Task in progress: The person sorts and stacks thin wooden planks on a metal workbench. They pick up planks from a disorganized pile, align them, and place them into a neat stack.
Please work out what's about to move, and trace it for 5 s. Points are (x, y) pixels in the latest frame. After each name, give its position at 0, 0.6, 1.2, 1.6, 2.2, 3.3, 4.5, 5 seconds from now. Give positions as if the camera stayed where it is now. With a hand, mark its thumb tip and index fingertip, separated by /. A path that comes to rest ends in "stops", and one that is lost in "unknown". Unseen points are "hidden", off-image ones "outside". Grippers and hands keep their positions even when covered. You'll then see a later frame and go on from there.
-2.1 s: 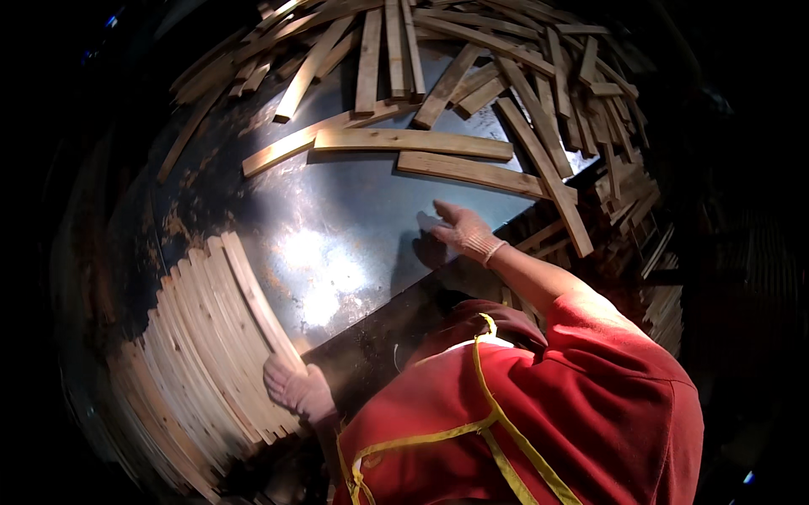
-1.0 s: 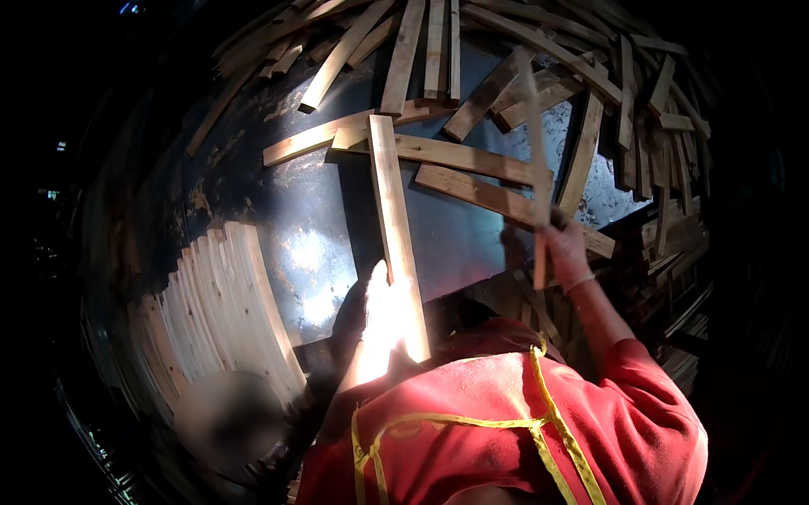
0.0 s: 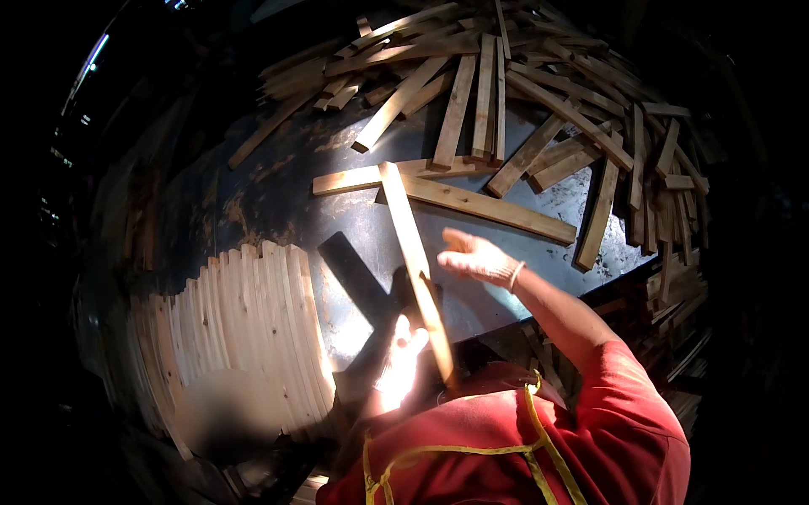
wooden plank: (417, 271) (391, 265) (363, 324) (322, 316) (318, 313) hidden hidden hidden
wooden plank: (501, 101) (510, 84) (376, 326) (333, 313) (329, 311) hidden hidden hidden
wooden plank: (478, 206) (478, 206) (478, 206) (478, 206) (387, 263) (343, 318) hidden hidden
wooden plank: (527, 154) (527, 154) (527, 154) (527, 154) (527, 154) (571, 159) (416, 306) (351, 309)
wooden plank: (571, 116) (571, 116) (571, 116) (571, 116) (571, 116) (571, 116) (425, 288) (368, 305)
left hand: (413, 335)/(405, 323) (415, 327)/(420, 316) (393, 354)/(378, 344) (362, 367)/(329, 346) (408, 311)/(412, 302) (427, 362)/(405, 334) (465, 368)/(451, 351) (393, 394)/(364, 381)
right hand: (440, 261)/(447, 232) (492, 132)/(507, 107) (399, 382)/(386, 354) (349, 367)/(335, 348) (401, 222)/(400, 195) (543, 210)/(566, 191) (452, 345)/(439, 320) (390, 383)/(383, 367)

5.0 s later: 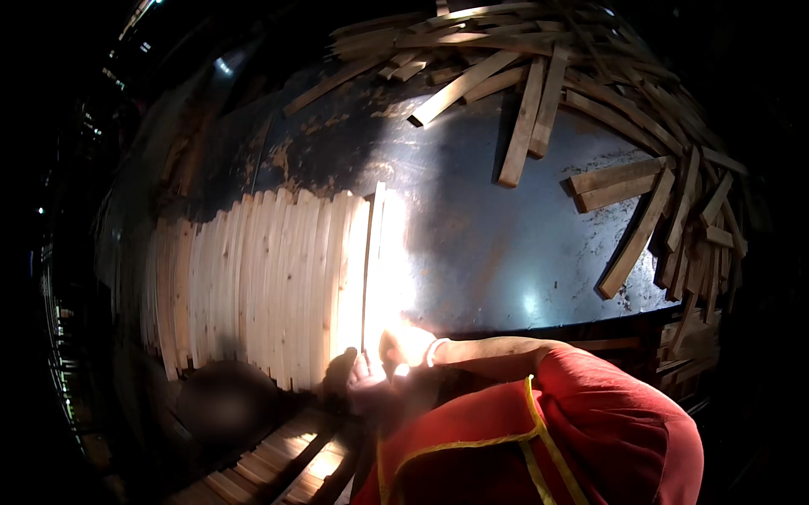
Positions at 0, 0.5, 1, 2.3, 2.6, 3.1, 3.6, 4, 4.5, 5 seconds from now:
wooden plank: (372, 271) (376, 239) hidden hidden hidden hidden hidden hidden hidden hidden
wooden plank: (389, 271) (391, 241) hidden hidden hidden hidden hidden hidden hidden hidden
wooden plank: (522, 122) (522, 122) (500, 197) (423, 242) hidden hidden hidden hidden hidden hidden
wooden plank: (549, 101) (554, 101) (509, 203) (436, 249) hidden hidden hidden hidden hidden hidden
wooden plank: (637, 234) (637, 234) (637, 234) (560, 236) (483, 256) hidden hidden hidden hidden hidden
pair of wooden planks: (617, 184) (617, 184) (617, 184) (617, 184) (602, 182) (530, 206) (464, 284) hidden hidden hidden
wooden plank: hidden hidden hidden hidden hidden hidden hidden hidden (308, 264) (343, 243)
left hand: (388, 364)/(364, 343) (502, 220)/(483, 187) (496, 304)/(476, 271) (547, 292)/(540, 255) (516, 299)/(509, 289) (397, 365)/(371, 350) (363, 401)/(333, 394) (402, 326)/(381, 312) (309, 273)/(294, 269) (330, 248)/(326, 256)
right hand: (389, 354)/(387, 337) (550, 125)/(570, 121) (502, 258)/(503, 232) (630, 222)/(635, 195) (618, 203)/(606, 160) (550, 237)/(537, 198) (456, 272)/(457, 251) (392, 185)/(394, 167) (378, 180)/(379, 168) (432, 245)/(435, 233)

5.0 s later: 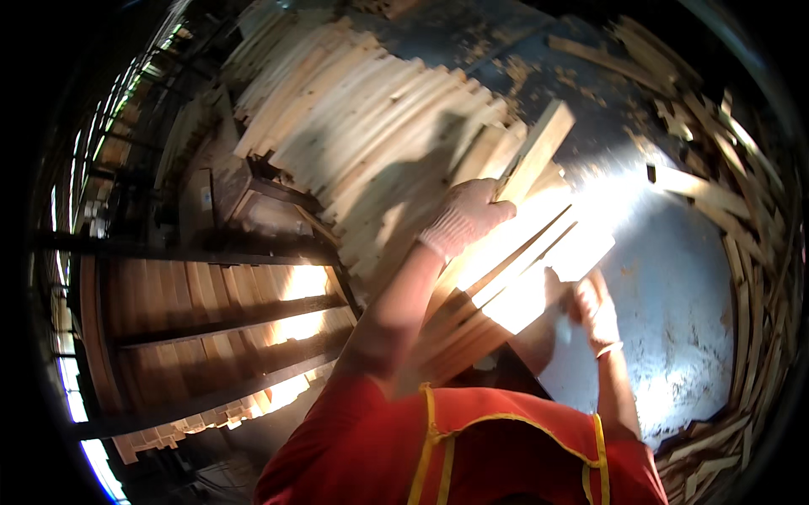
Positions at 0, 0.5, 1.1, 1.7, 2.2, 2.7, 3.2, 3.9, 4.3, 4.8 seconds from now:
bundle of wooden planks: (512, 284) (508, 270) (490, 280) (531, 293) (570, 247) (513, 287) (492, 248) stops
wooden plank: (503, 196) (489, 232) (374, 148) (372, 138) stops
wooden plank: hidden hidden hidden hidden hidden hidden hidden (481, 260) (453, 178) (385, 131)
left hand: (510, 206)/(495, 203) (465, 254)/(474, 220) (353, 173)/(335, 145) (439, 313)/(427, 294) (535, 234)/(517, 205) (459, 231)/(473, 200) (400, 265)/(396, 260) (402, 292)/(424, 301) (408, 233)/(418, 215) (340, 196)/(332, 160)
right hand: (579, 285)/(582, 270) (510, 290)/(532, 286) (506, 291)/(530, 285) (575, 305)/(593, 294) (613, 277)/(634, 253) (547, 307)/(570, 290) (529, 343)/(548, 321) (514, 358)/(524, 361) (544, 408)/(570, 392) (529, 426)/(541, 421)

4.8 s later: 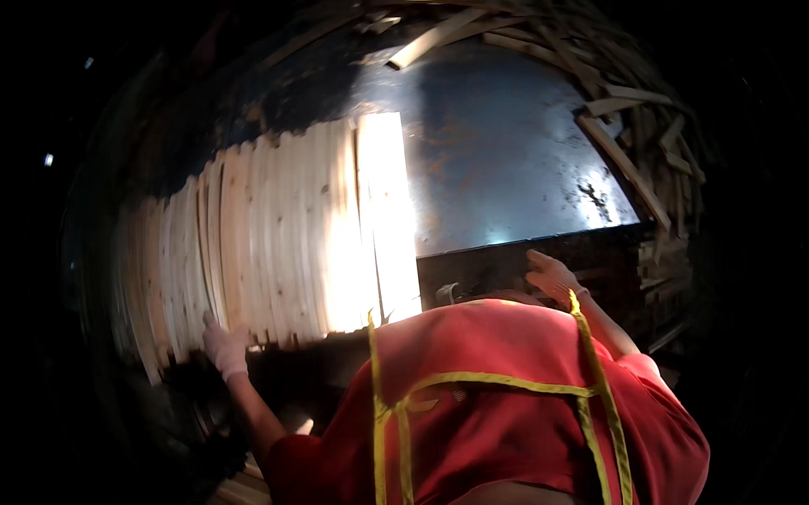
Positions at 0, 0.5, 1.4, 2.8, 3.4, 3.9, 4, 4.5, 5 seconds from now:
wooden plank: (624, 170) (624, 170) (449, 203) (283, 246) hidden hidden hidden hidden hidden
wooden plank: hidden (600, 86) (600, 86) (483, 162) (438, 147) hidden hidden hidden hidden
wooden plank: hidden hidden hidden hidden (640, 68) (617, 63) (611, 70) (565, 102) (450, 173)
wooden plank: hidden hidden hidden hidden (613, 78) (577, 86) (566, 94) (546, 154) (560, 151)
left hand: (238, 329)/(206, 313) (283, 326)/(245, 308) (476, 231)/(450, 225) (288, 285)/(251, 272) (406, 262)/(378, 236) (495, 257)/(473, 229) (494, 253)/(478, 224) (507, 243)/(485, 217) (453, 225)/(427, 208)
right hand: (529, 276)/(531, 264) (579, 194)/(585, 180) (543, 193)/(531, 160) (477, 146)/(475, 162) (394, 216)/(390, 219) (573, 75)/(581, 52) (582, 83)/(588, 59) (597, 153)/(594, 127) (541, 187)/(535, 153)

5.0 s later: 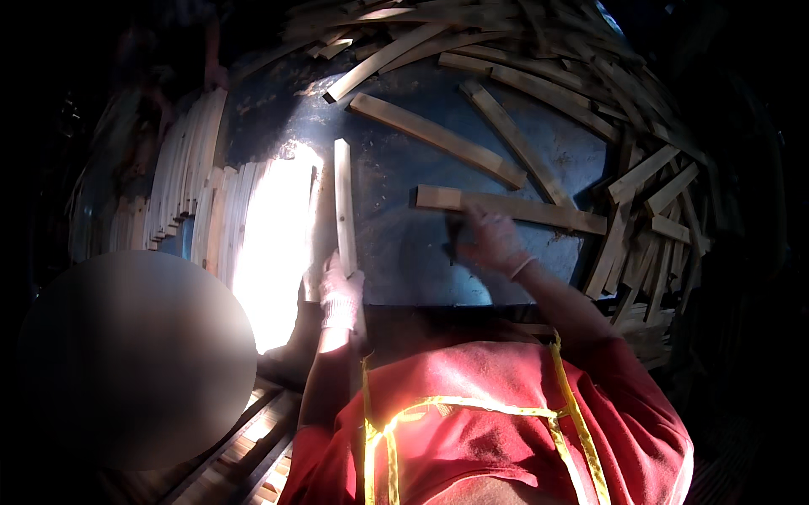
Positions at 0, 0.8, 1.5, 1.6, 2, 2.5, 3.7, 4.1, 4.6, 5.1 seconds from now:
wooden plank: (345, 227) (315, 232) hidden hidden hidden hidden hidden hidden hidden hidden
wooden plank: (439, 139) (414, 180) (318, 231) (308, 233) hidden hidden hidden hidden hidden hidden
wooden plank: (511, 208) (446, 203) (329, 233) (323, 231) (323, 231) (323, 231) hidden hidden hidden hidden
wooden plank: (518, 145) (518, 145) (433, 218) (406, 228) (410, 210) (417, 217) hidden hidden hidden hidden
wooden plank: hidden hidden hidden (613, 246) (614, 263) (430, 224) hidden hidden hidden hidden
wooden plank: hidden hidden hidden hidden hidden hidden (395, 119) (400, 118) (391, 195) (339, 239)
wooden plank: hidden hidden hidden hidden hidden hidden hidden (498, 126) (512, 149) (355, 226)
left hand: (357, 273)/(337, 251) (413, 242)/(411, 232) (323, 288)/(294, 266) (329, 284)/(303, 259) (407, 263)/(379, 237) (436, 270)/(409, 247) (213, 326)/(194, 309) (342, 275)/(315, 242) (404, 255)/(372, 230) (363, 304)/(339, 274)
right hand: (464, 251)/(470, 209) (445, 221)/(440, 207) (455, 255)/(463, 232) (503, 213)/(516, 193) (619, 179)/(622, 183) (424, 319)/(408, 296) (396, 247)/(389, 225) (461, 169)/(466, 144) (542, 156)/(543, 141) (355, 258)/(371, 250)

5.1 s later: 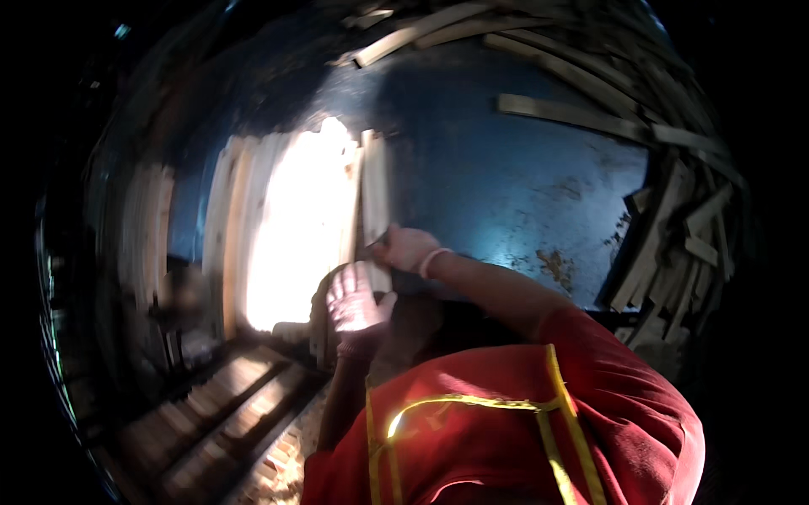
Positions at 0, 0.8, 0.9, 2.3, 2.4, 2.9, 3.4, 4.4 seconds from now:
pair of wooden planks: (638, 259) (597, 209) (585, 193) (278, 219) (273, 215) (248, 221) hidden hidden
wooden plank: hidden (656, 128) (656, 128) (527, 129) (534, 136) (330, 213) (247, 218) (244, 222)
wooden plank: (575, 116) (575, 116) (575, 116) (575, 116) (575, 116) (575, 116) (575, 116) (317, 143)
wooden plank: hidden (469, 76) (469, 76) (469, 76) (469, 76) (469, 76) (469, 76) (431, 119)
left hand: (384, 296)/(359, 264) (520, 266)/(512, 217) (524, 266)/(512, 217) (297, 258)/(274, 247) (290, 261)/(269, 252) (271, 255)/(253, 237) (259, 256)/(239, 238) (332, 212)/(318, 194)
right hand: (377, 247)/(393, 239) (575, 231)/(590, 218) (560, 238)/(573, 219) (563, 172)/(569, 136) (567, 180)/(567, 156) (385, 271)/(375, 259) (287, 288)/(281, 286) (446, 154)/(463, 154)

